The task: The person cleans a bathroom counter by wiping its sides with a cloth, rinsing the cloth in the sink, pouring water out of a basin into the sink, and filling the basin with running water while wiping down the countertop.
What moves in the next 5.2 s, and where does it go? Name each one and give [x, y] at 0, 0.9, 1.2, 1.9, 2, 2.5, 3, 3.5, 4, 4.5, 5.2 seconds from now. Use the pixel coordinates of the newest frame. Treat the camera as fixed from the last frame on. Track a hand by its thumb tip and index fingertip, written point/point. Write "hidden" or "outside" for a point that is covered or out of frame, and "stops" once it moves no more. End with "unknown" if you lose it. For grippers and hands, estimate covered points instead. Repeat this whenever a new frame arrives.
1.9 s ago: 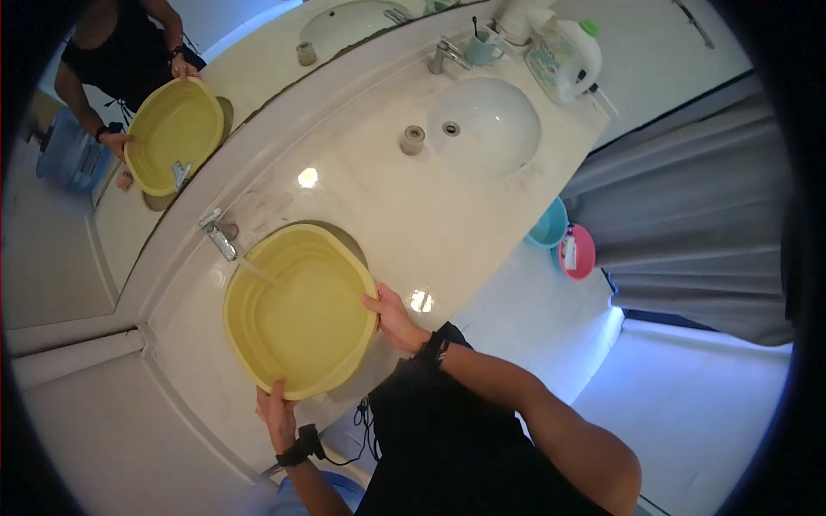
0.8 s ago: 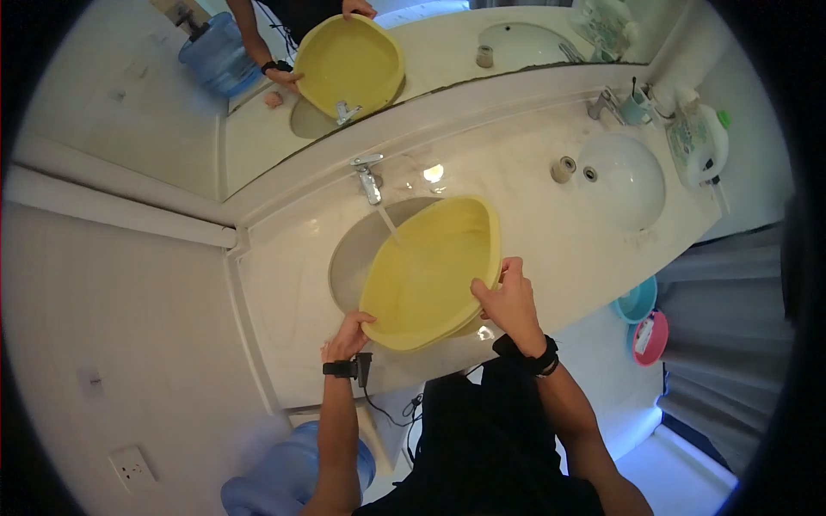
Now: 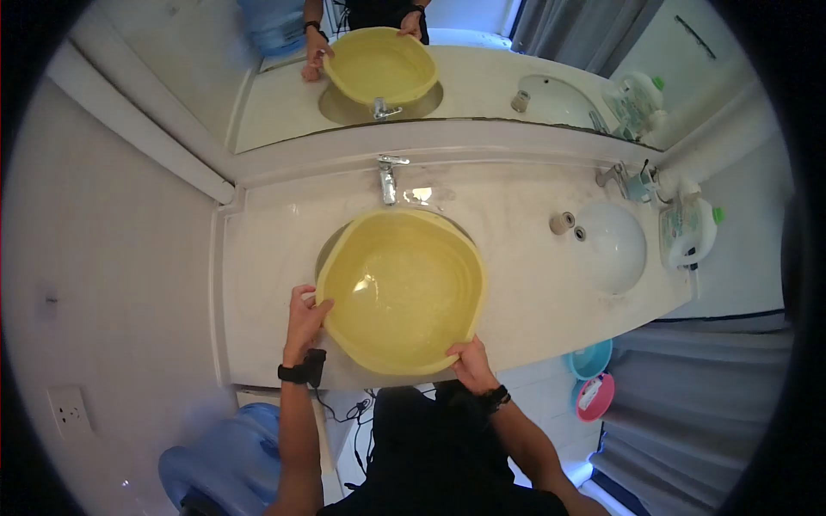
yellow plastic basin: [401, 292] [446, 283] [450, 279] [360, 266] [353, 269] [334, 267] [339, 274] [286, 263] [302, 265] [289, 282] [304, 280]
left hand: [329, 301]/[322, 292] [359, 331]/[350, 319] [377, 311]/[367, 301] [331, 346]/[318, 331] [332, 349]/[318, 335] [332, 348]/[317, 337] [314, 357]/[312, 346] [304, 354]/[296, 353] [308, 350]/[297, 349] [302, 364]/[294, 367] [303, 361]/[298, 361]
right hand: [446, 350]/[445, 326] [454, 353]/[468, 337] [471, 358]/[482, 337] [422, 310]/[418, 283] [412, 309]/[406, 284] [416, 279]/[413, 272] [403, 176]/[404, 159] [393, 196]/[390, 181] [410, 279]/[403, 260] [402, 276]/[398, 254] [403, 280]/[400, 261]

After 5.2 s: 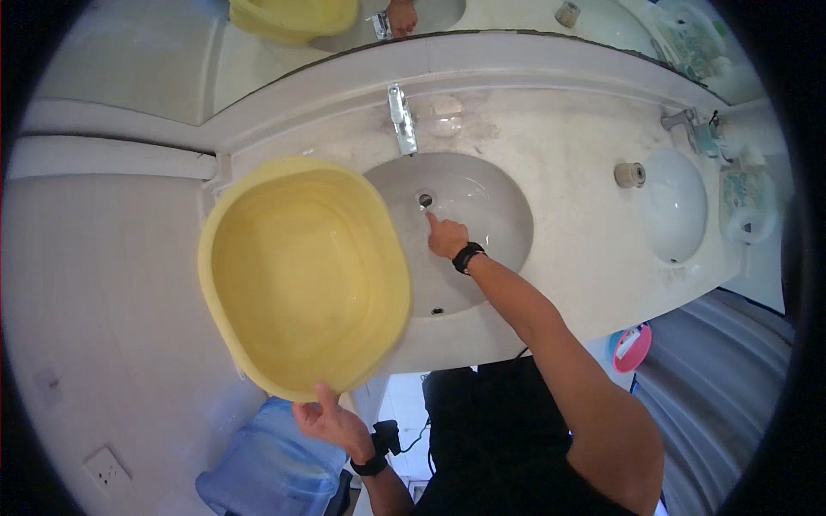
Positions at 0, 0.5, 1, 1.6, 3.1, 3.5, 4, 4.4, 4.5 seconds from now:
yellow plastic basin: [305, 277] [308, 298] [307, 294] [310, 285] [318, 285] [315, 290] [304, 305] [309, 315] [310, 317]
left hand: [317, 384]/[310, 382] [310, 391]/[305, 394] [315, 400]/[304, 395] [317, 391]/[306, 386] [319, 387]/[310, 383] [312, 389]/[305, 388] [298, 396]/[295, 396] stops
right hand: [436, 237]/[431, 213] [469, 295]/[466, 273] [434, 230]/[431, 199] [435, 231]/[429, 200] [435, 235]/[433, 205] [443, 262]/[444, 244] [486, 329]/[483, 309] [486, 335]/[484, 315] [486, 337]/[483, 316]

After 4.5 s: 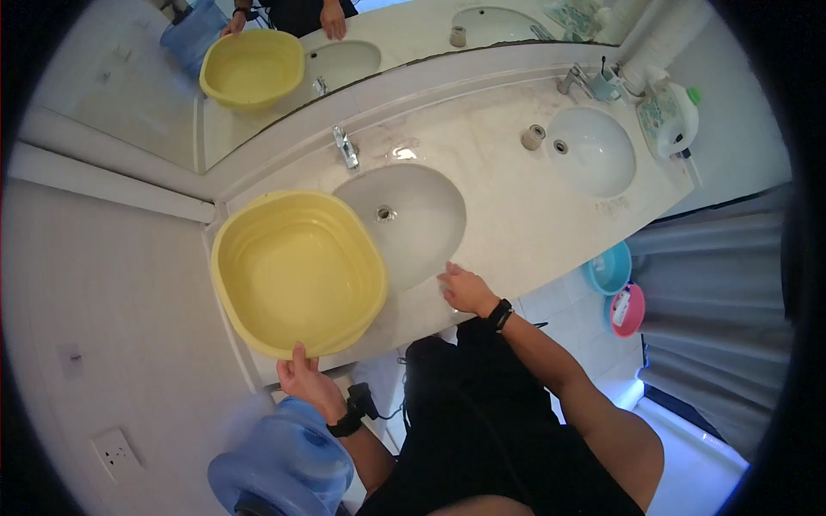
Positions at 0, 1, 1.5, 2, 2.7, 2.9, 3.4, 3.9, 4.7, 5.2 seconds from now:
yellow plastic basin: [298, 275] [308, 275] [354, 252] [393, 229] stops
pink cloth: hidden hidden hidden [324, 320] [324, 320] [324, 320] [324, 320] [351, 310] [511, 328] [563, 251]
left hand: [296, 345]/[293, 346] [303, 345]/[300, 349] [330, 319]/[323, 320] [377, 294]/[371, 300] [369, 302]/[361, 298] [363, 315]/[357, 309] [332, 321]/[311, 313] [344, 310]/[340, 311] [502, 300]/[506, 309] [515, 315]/[511, 312]
right hand: [447, 291]/[441, 276] [447, 291]/[444, 280] [439, 249]/[436, 248] [455, 242]/[465, 221] [387, 180]/[390, 173] [336, 153]/[348, 147] [339, 140]/[351, 140] [360, 231]/[355, 226] [537, 319]/[532, 310] [580, 253]/[583, 243]

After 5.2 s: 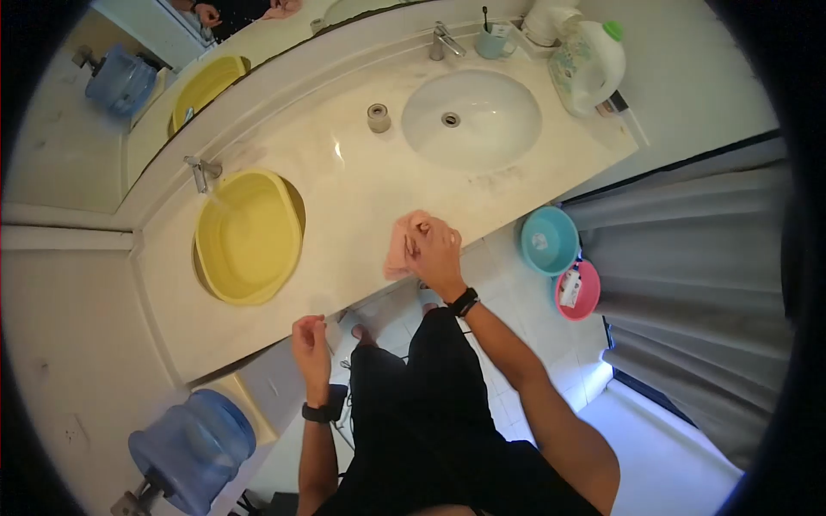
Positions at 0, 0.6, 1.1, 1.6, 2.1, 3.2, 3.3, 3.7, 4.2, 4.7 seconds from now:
pink cloth: [407, 243] [429, 255] [382, 240] [326, 170] [441, 240] [353, 102] [327, 112] [358, 105] [287, 134] [419, 240]
small beige jar: [378, 117] [378, 117] [378, 117] [378, 117] [378, 117] [297, 175] [289, 196] [290, 204] [290, 229] [276, 205]
left hand: [319, 321]/[317, 318] [400, 291]/[393, 272] [315, 277]/[291, 259] [300, 316]/[290, 303] [339, 225]/[335, 204] [312, 165]/[284, 160] [305, 184]/[274, 181] [300, 198]/[272, 192] [302, 222]/[273, 214] [292, 200]/[265, 193]
right hand: [416, 245]/[417, 233] [445, 225]/[439, 221] [380, 236]/[386, 197] [303, 185]/[304, 150] [414, 262]/[421, 227] [320, 105]/[337, 72] [294, 122]/[306, 88] [333, 112]/[335, 90] [263, 146]/[261, 133] [400, 270]/[386, 249]

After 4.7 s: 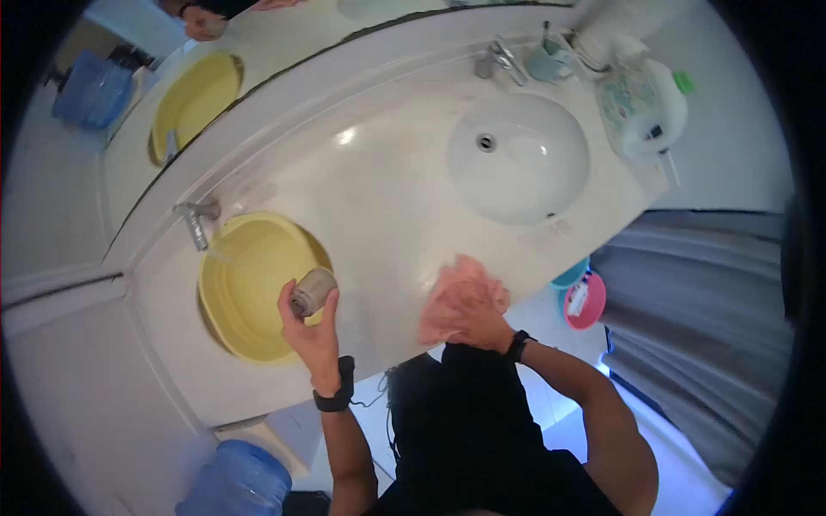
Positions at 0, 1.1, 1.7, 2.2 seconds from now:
pink cloth: [462, 299] [388, 140] [477, 309] [478, 276]
small beige jar: [311, 292] [326, 330] [362, 292] [404, 204]
left hand: [335, 294]/[297, 282] [351, 330]/[309, 320] [381, 299]/[348, 278] [418, 213]/[401, 185]
right hand: [448, 341]/[433, 320] [349, 164]/[346, 155] [453, 326]/[447, 306] [447, 306]/[440, 283]

